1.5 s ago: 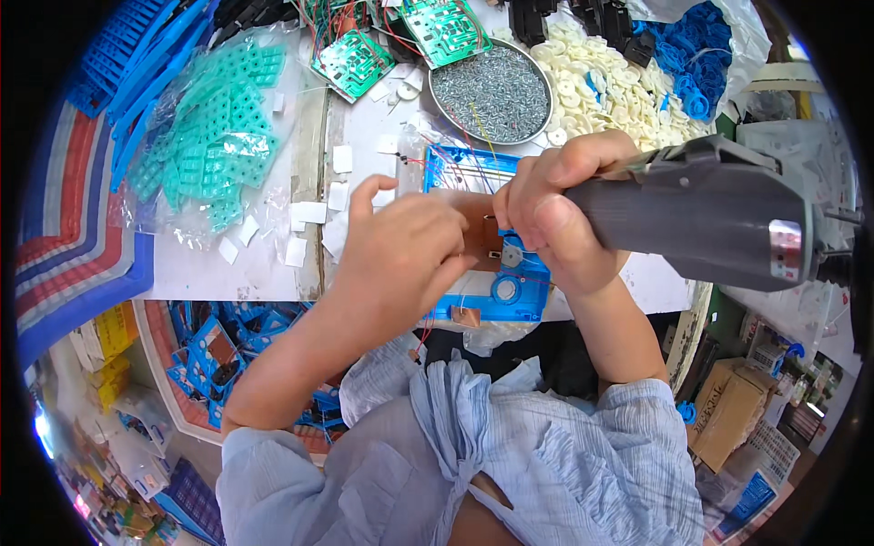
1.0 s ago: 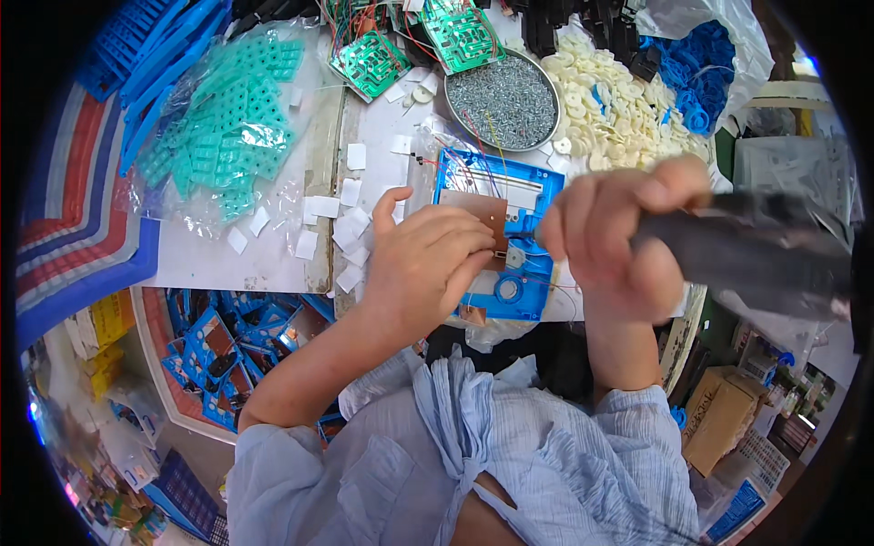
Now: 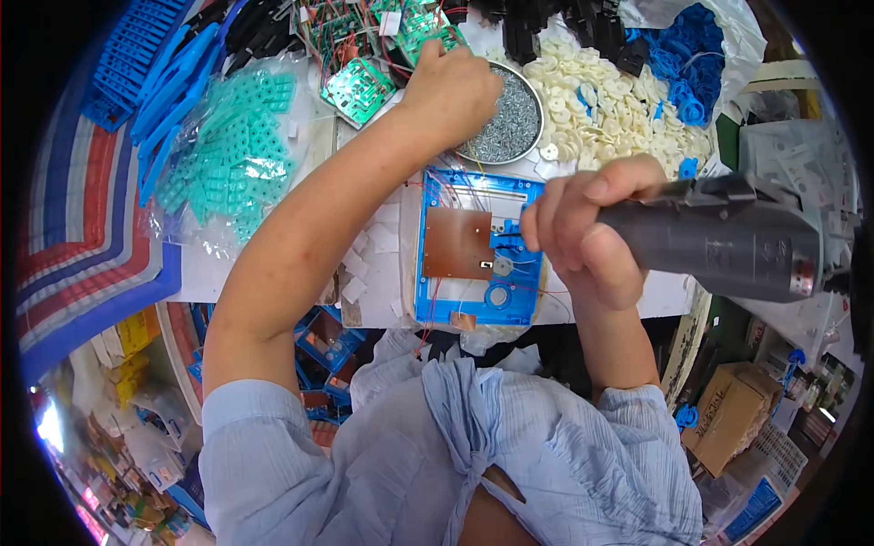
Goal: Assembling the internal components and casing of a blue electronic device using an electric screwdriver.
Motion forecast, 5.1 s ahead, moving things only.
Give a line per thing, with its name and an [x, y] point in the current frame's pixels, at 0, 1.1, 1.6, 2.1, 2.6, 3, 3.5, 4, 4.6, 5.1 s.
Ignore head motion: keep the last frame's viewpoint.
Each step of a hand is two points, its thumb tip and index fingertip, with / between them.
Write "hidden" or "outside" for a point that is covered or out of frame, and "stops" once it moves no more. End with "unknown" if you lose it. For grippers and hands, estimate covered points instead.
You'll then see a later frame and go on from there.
gray electric screwdriver: [690, 236] [556, 170] [656, 287] [620, 278] [585, 287] [741, 266] [744, 320] [741, 254] hidden hidden
left hand: [491, 102]/[478, 95] [441, 121]/[426, 133] [446, 268]/[444, 263] [431, 281]/[439, 270] [428, 282]/[439, 269] [415, 271]/[436, 256] [415, 254]/[432, 244] [427, 268]/[432, 243] [419, 326]/[424, 312] [453, 314]/[449, 331]
right hand: [585, 243]/[597, 177] [408, 222]/[429, 190] [499, 338]/[507, 242] [474, 303]/[497, 253] [435, 294]/[464, 275] [648, 272]/[653, 211] [668, 352]/[680, 303] [664, 299]/[701, 243] [477, 324]/[477, 313] [475, 336]/[470, 319]

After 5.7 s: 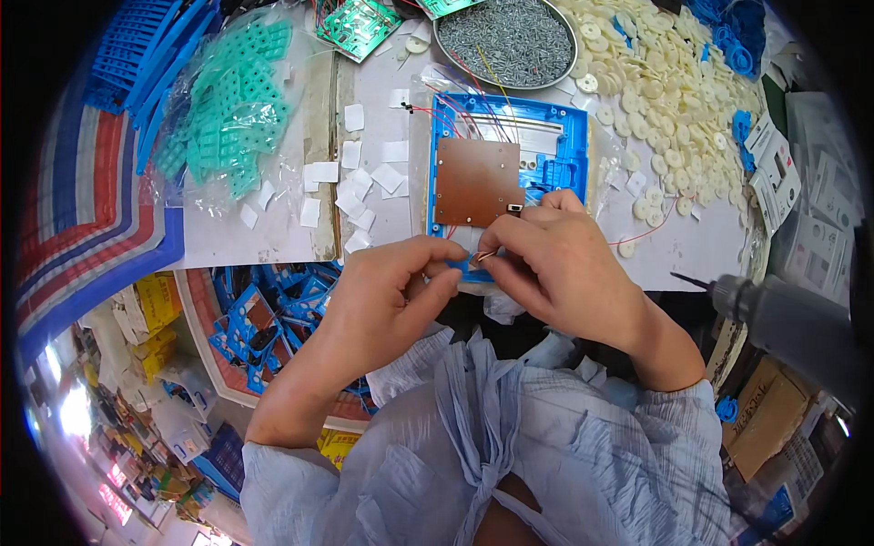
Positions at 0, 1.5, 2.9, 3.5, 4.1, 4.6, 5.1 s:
small copper-colored circuit board: [478, 261] [475, 257] [482, 268] [502, 265] [495, 245] [472, 236] [470, 240]
left hand: [454, 275]/[457, 266] [455, 269]/[451, 257] [463, 278]/[463, 269] [497, 294]/[483, 276] [472, 264]/[482, 238] [444, 259]/[448, 250] [444, 250]/[443, 237]
right hand: [494, 264]/[499, 255] [489, 261]/[499, 252] [501, 288]/[493, 257] [509, 272]/[506, 262] [511, 270]/[505, 257] [503, 286]/[483, 241] [485, 303]/[488, 265]

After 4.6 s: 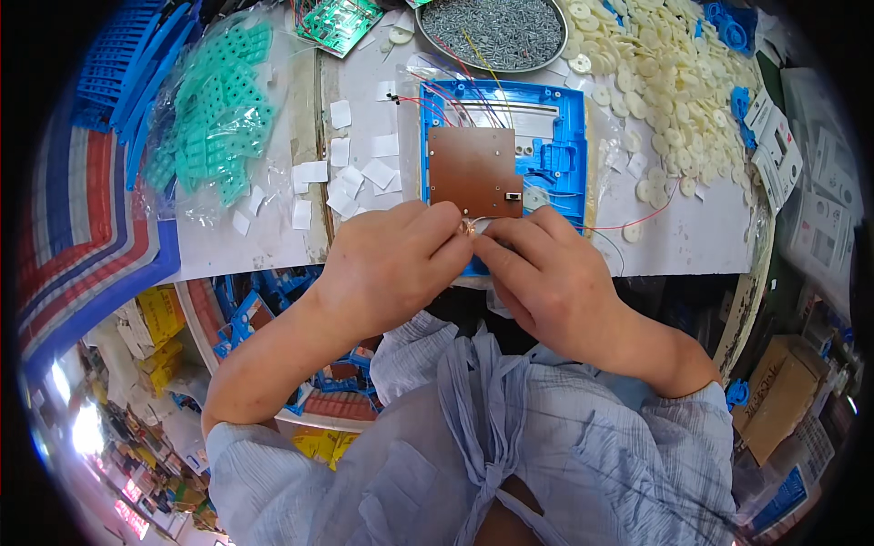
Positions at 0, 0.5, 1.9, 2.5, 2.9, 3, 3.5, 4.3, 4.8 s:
red wire with small metal component: hidden hidden [355, 230] [400, 180] [536, 247] [536, 246] [546, 271] [561, 271] [566, 269]
left hand: [442, 254]/[446, 245] [442, 244]/[440, 231] [395, 208]/[388, 217] [448, 202]/[442, 199] [512, 253]/[510, 240] [513, 255]/[511, 239] [498, 282]/[514, 257] [503, 290]/[552, 271] [509, 293]/[557, 269]
right hand: [505, 278]/[482, 233] [488, 297]/[489, 257] [483, 287]/[451, 232] [492, 289]/[473, 235] [557, 254]/[551, 211] [553, 258]/[543, 226] [555, 287]/[557, 271] [561, 278]/[561, 258] [577, 267]/[565, 261]

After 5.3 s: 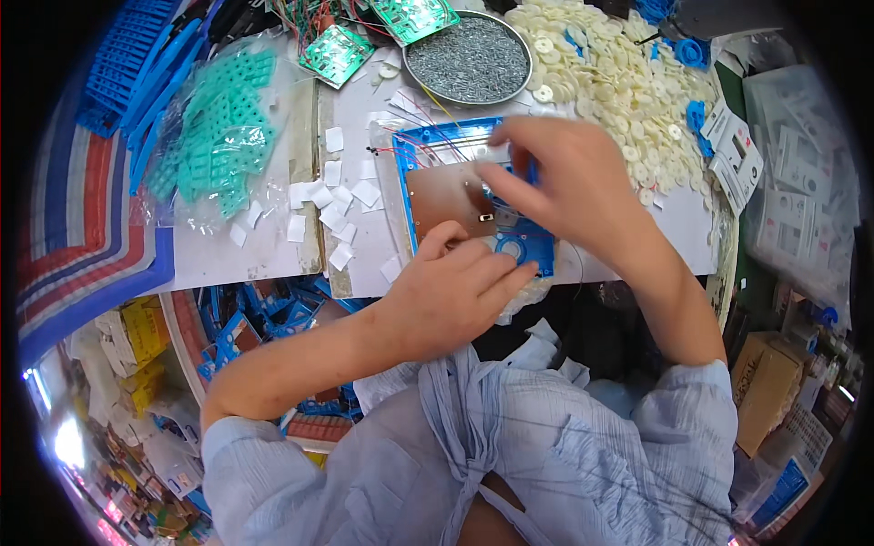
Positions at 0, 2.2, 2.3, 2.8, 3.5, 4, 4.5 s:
left hand: [492, 293]/[521, 270] [460, 145]/[458, 138] [462, 146]/[458, 140] [470, 164]/[472, 159] [487, 189]/[489, 179] [473, 147]/[476, 142] [471, 156]/[466, 149]
right hand: [494, 170]/[508, 160] [502, 177]/[500, 169] [504, 201]/[502, 194] [512, 220]/[515, 214] [516, 214]/[519, 203] [536, 190]/[528, 176] [507, 179]/[508, 168]

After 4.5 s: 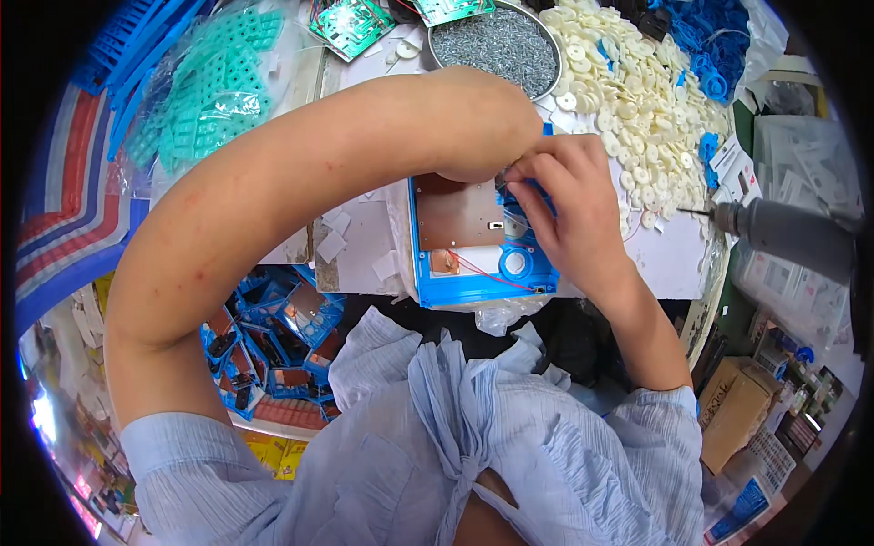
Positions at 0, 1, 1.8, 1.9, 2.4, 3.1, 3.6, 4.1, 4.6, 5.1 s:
left hand: [482, 155]/[477, 146] [464, 183]/[486, 174] [305, 47]/[299, 45] [216, 42]/[204, 51] [327, 57]/[318, 58] [185, 28]/[168, 24] [179, 80]/[142, 52] [215, 177]/[197, 154] [415, 143]/[422, 122] [393, 131]/[407, 111]
right hand: [518, 185]/[522, 175] [530, 223]/[511, 188] [542, 222]/[522, 191] [544, 234]/[527, 207] [560, 268]/[550, 244] [596, 273]/[592, 255] [618, 283]/[619, 262] [612, 258]/[611, 235] [511, 173]/[505, 154] [470, 187]/[475, 172]

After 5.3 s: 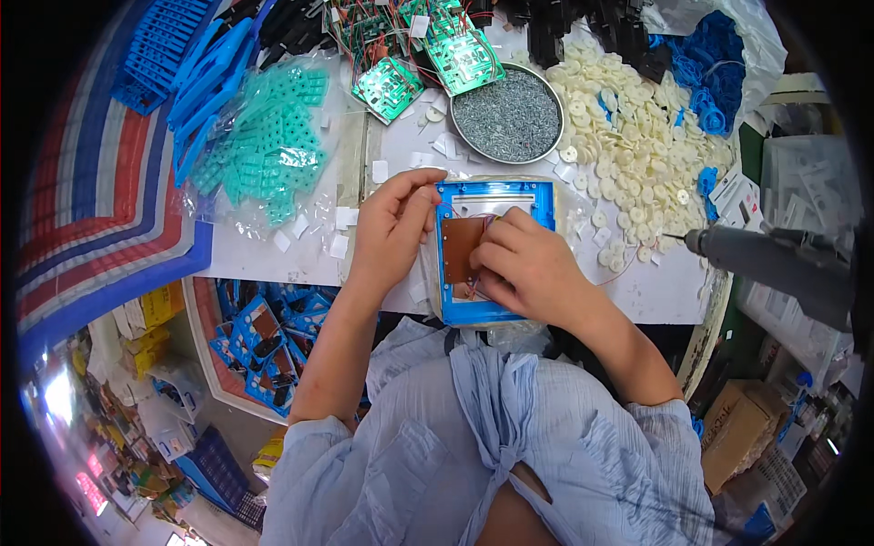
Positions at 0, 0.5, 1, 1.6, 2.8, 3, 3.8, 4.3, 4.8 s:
black plastic compartment piece: hidden hidden hidden hidden [549, 22] [558, 16] [501, 242] [498, 244] [511, 247]
left hand: [427, 192]/[443, 178] [479, 205]/[492, 185] [484, 215]/[480, 180] [483, 207]/[479, 198] [481, 242]/[488, 232] [477, 233]/[482, 222] [464, 225]/[466, 215] [473, 229]/[469, 222] [472, 234]/[473, 228]
right hand: [484, 277]/[483, 264] [487, 297]/[477, 286] [506, 206]/[505, 195] [508, 207]/[508, 194] [538, 57]/[568, 36] [566, 52]/[587, 28] [539, 266]/[527, 228] stops

